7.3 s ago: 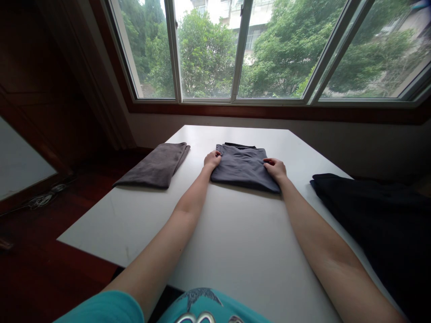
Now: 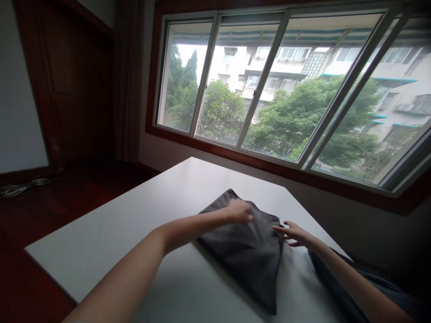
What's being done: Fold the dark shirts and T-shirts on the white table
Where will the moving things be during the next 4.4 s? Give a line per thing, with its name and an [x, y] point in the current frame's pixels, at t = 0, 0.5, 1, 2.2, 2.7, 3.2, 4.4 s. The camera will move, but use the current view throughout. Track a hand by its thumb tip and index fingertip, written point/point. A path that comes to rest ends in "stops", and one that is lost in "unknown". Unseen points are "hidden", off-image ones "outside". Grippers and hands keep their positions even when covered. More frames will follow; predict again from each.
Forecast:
brown-gray printed T-shirt: hidden [238, 250] [234, 243] [248, 180] [249, 233] [236, 237] [220, 231]
right hand: [273, 225]/[280, 223] [278, 226]/[277, 222] [272, 227]/[276, 226] [295, 196]/[286, 195] [306, 307]/[283, 289] [246, 224]/[245, 219] [244, 227]/[245, 224]

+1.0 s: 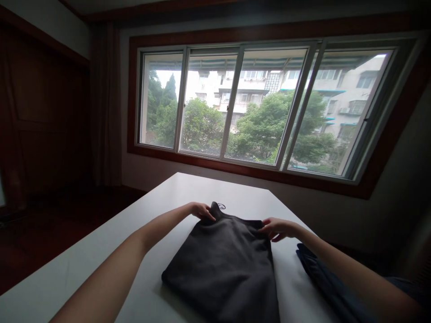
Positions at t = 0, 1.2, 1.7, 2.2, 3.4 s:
brown-gray printed T-shirt: [226, 260] [230, 191] [232, 247] [227, 252] [208, 250]
right hand: [259, 235]/[263, 232] [272, 200]/[265, 200] [296, 317]/[274, 303] [234, 237]/[233, 231] [232, 240]/[234, 236]

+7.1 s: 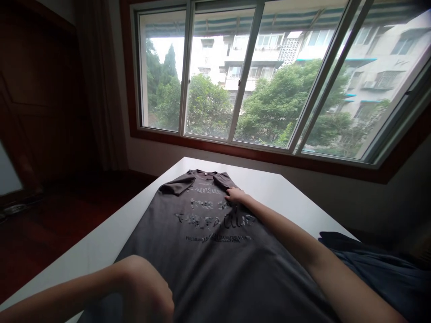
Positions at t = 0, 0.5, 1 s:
left hand: outside outside [195, 201]/[192, 196]
right hand: [225, 197]/[227, 193] [274, 195]/[281, 194] [237, 200]/[236, 199]

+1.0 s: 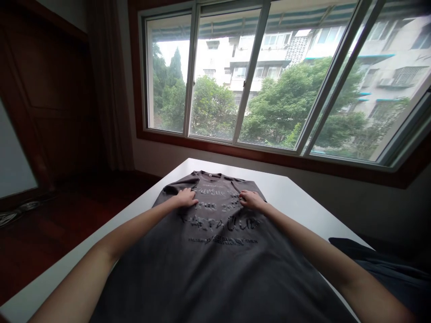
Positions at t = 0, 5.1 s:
brown-gray printed T-shirt: [215, 238] [209, 246]
left hand: [198, 201]/[196, 196] [160, 177]/[163, 182]

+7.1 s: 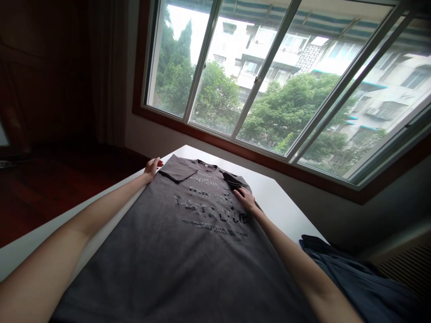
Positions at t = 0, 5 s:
brown-gray printed T-shirt: [199, 231] [219, 243]
left hand: [159, 157]/[161, 162] [220, 187]/[224, 180]
right hand: [235, 190]/[235, 190] outside

